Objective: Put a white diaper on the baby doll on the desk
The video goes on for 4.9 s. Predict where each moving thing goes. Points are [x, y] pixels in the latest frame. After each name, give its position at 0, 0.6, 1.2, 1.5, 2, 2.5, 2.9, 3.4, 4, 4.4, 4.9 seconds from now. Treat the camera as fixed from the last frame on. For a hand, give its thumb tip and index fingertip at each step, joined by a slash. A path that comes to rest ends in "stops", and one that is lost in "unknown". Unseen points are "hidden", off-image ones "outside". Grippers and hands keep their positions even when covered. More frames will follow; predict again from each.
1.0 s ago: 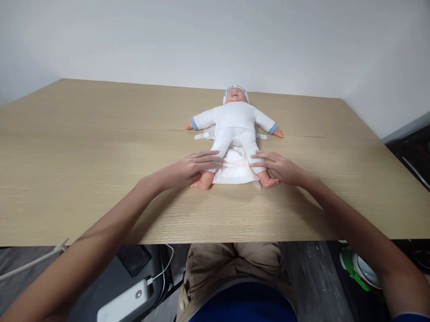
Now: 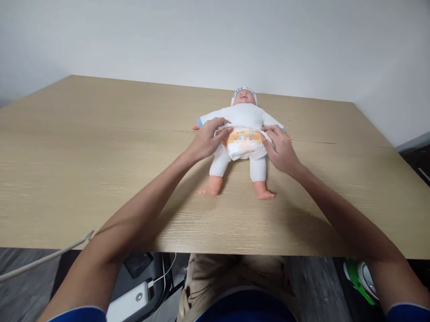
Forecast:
white diaper with orange print: [245, 144] [239, 128] [245, 155] [249, 159] [248, 163] [245, 161] [243, 161] [247, 157] [242, 156] [236, 162] [226, 160]
left hand: [231, 128]/[230, 132] [236, 109]/[228, 122] [231, 130]/[226, 141] [247, 134]/[249, 131] [263, 155]/[261, 147] [264, 160]/[261, 147] [263, 159]/[259, 148] [262, 159]/[258, 147] [216, 145]/[222, 138] [212, 162]/[203, 162] [210, 152]/[199, 162]
right hand: [262, 138]/[257, 139] [254, 119]/[250, 123] [264, 143]/[266, 150] [274, 161]/[275, 158] [271, 163]/[277, 165] [267, 152]/[283, 155] [256, 148]/[263, 153] [263, 166]/[258, 149] [261, 163]/[252, 145] [224, 148]/[219, 139] [220, 160]/[223, 167]

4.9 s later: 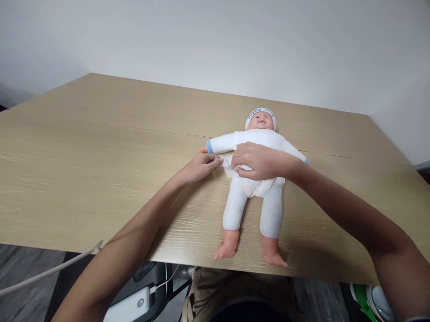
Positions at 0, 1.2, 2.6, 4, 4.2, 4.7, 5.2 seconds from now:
left hand: [226, 160]/[213, 169] [253, 163]/[244, 153] [248, 201]/[237, 200] [248, 191]/[236, 179] [250, 192]/[241, 183] [246, 193]/[237, 182] [255, 187]/[251, 182]
right hand: [236, 169]/[237, 176] [246, 153]/[256, 157] [270, 206]/[270, 208] [268, 192]/[274, 189] [267, 194]/[269, 192] [264, 192]/[267, 192] [263, 191]/[265, 192]

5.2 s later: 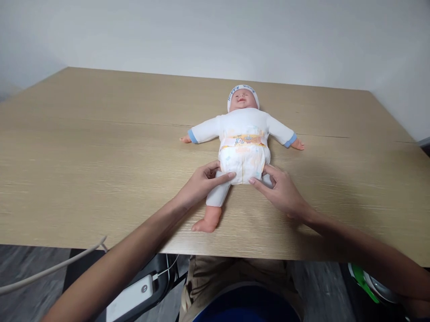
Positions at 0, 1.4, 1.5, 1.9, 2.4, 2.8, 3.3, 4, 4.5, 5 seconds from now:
baby doll in white outfit: [244, 140] [244, 140] [244, 140] [244, 140] [244, 140] [244, 140] [243, 143] [269, 181] outside outside
white diaper with orange print: [243, 159] [242, 160] [243, 160] [243, 159] [244, 159] [243, 159] [243, 159] [275, 199] outside outside
left hand: [239, 174]/[238, 169] [233, 168]/[230, 168] [233, 168]/[228, 170] [228, 171]/[221, 174] [227, 160]/[232, 139] [221, 144]/[229, 126] [210, 133]/[203, 130] [223, 175]/[213, 169] outside outside
right hand: [250, 179]/[253, 179] [256, 178]/[264, 182] [256, 178]/[263, 180] [263, 184]/[261, 174] [265, 166]/[263, 141] [270, 156]/[262, 132] [278, 137]/[278, 133] [292, 156]/[285, 148] outside/[289, 280] [289, 271]/[280, 259]

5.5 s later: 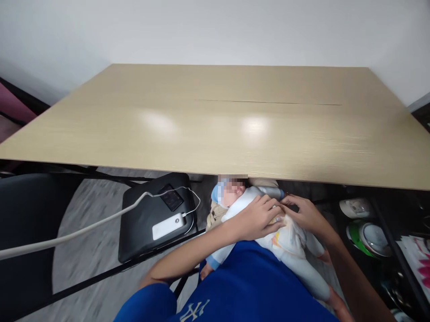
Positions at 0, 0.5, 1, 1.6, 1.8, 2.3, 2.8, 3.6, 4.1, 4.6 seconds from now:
white diaper with orange print: [286, 238] [281, 235] [281, 236] [281, 235] [281, 235] [281, 235] [280, 234] [284, 238] [276, 235] [275, 234]
left hand: [286, 226]/[280, 217] [180, 211]/[182, 215] [166, 193]/[159, 192] [173, 199]/[165, 195] [175, 199]/[167, 195] [176, 199]/[172, 195] [182, 202]/[180, 199] [280, 237]/[279, 229] [209, 250]/[208, 250] unknown
right hand: [279, 205]/[279, 210] [279, 204]/[279, 211] [277, 203]/[279, 210] [277, 203]/[278, 209] [277, 202]/[279, 209] [277, 202]/[278, 209] [278, 204]/[276, 207] [281, 205]/[276, 202] [270, 212]/[262, 208] [268, 208]/[260, 205]

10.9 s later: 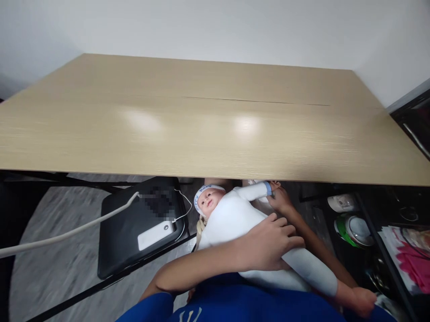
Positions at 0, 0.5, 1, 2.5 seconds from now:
baby doll in white outfit: [254, 240] [251, 240] [248, 240] [250, 177]
left hand: [294, 268]/[300, 246] [298, 268]/[302, 249] [210, 248]/[206, 233] [212, 153]/[210, 145]
right hand: [266, 189]/[264, 186] [253, 198]/[243, 186] [245, 199]/[241, 196] [283, 158]/[281, 143]

